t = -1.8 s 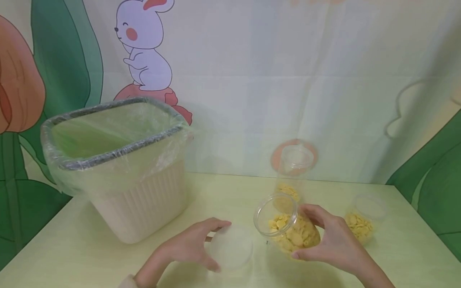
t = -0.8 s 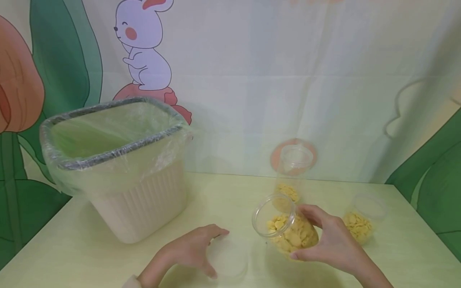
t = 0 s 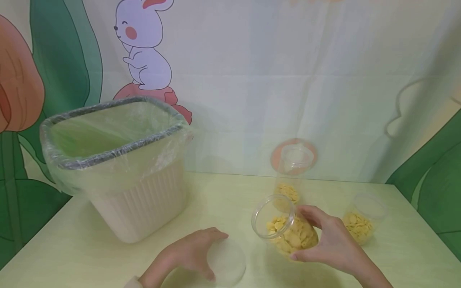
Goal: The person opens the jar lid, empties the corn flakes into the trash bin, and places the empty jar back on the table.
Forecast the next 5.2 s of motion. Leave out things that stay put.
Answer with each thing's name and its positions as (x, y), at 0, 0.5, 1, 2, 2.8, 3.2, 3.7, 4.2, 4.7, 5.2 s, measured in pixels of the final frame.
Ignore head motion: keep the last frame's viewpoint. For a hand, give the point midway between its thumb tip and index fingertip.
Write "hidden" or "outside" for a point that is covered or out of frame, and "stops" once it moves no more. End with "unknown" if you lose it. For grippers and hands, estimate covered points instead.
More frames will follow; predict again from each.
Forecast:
wide clear plastic jar: hidden (284, 228) (283, 228) (282, 229) (278, 226) (273, 221) (266, 214) (258, 207) (249, 203) (243, 200)
left hand: (222, 248) (221, 249) (219, 250) (221, 247) (221, 227) (218, 215) (200, 197) (169, 181) (130, 168) (97, 158)

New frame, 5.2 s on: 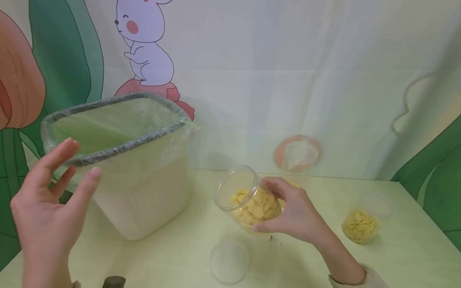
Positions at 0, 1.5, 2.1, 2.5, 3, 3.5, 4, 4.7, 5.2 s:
wide clear plastic jar: (247, 198) (231, 180) (220, 165) (213, 152) (204, 138) (196, 125) (191, 110) (184, 97) (176, 93)
left hand: (99, 156) (79, 151) (79, 149) (80, 150) (78, 151) (76, 147) (82, 149) stops
right hand: (254, 200) (238, 182) (229, 168) (222, 156) (216, 143) (208, 131) (204, 117) (199, 104) (192, 100)

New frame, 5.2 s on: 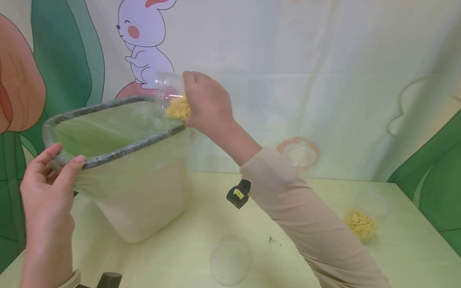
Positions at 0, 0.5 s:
wide clear plastic jar: (176, 97) (166, 101)

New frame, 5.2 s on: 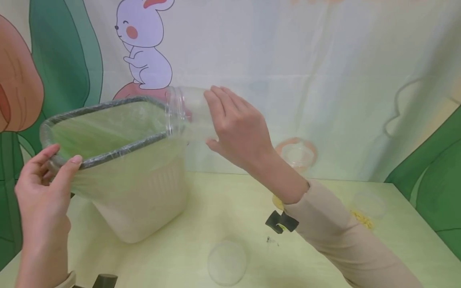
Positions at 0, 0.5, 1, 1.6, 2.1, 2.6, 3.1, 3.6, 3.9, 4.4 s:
wide clear plastic jar: (196, 114) (205, 124) (216, 136) (228, 155) (237, 169) (247, 182) (254, 192) (259, 203) (262, 210) (264, 219)
right hand: (211, 118) (220, 128) (231, 137) (242, 156) (250, 169) (257, 181) (262, 191) (266, 202) (268, 207) (269, 217)

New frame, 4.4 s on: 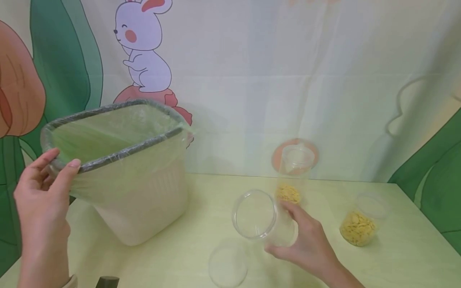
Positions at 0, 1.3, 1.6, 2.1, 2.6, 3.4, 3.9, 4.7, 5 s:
wide clear plastic jar: (264, 221) (260, 244) (260, 245) (258, 247) (260, 249) (268, 253) stops
left hand: (79, 154) (78, 155) (79, 155) (79, 155) (79, 154) (79, 155) (77, 155) (73, 160) (73, 164)
right hand: (269, 219) (265, 240) (264, 241) (264, 242) (265, 243) (270, 249) (271, 251) (274, 249) (280, 242)

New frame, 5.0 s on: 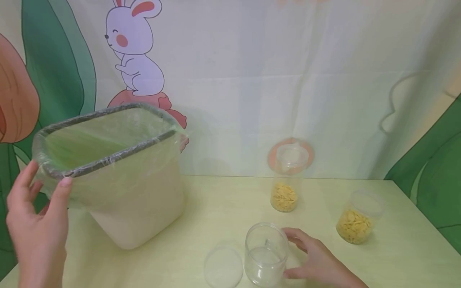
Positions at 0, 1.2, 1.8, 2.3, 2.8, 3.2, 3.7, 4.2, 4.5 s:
left hand: (66, 169) (130, 185) (176, 180) (206, 175) (232, 176) (248, 174) (260, 168) (267, 163) (264, 161)
right hand: (276, 242) (297, 211) (297, 201) (295, 194) (292, 187) (289, 184) (286, 183) (283, 183) (280, 183)

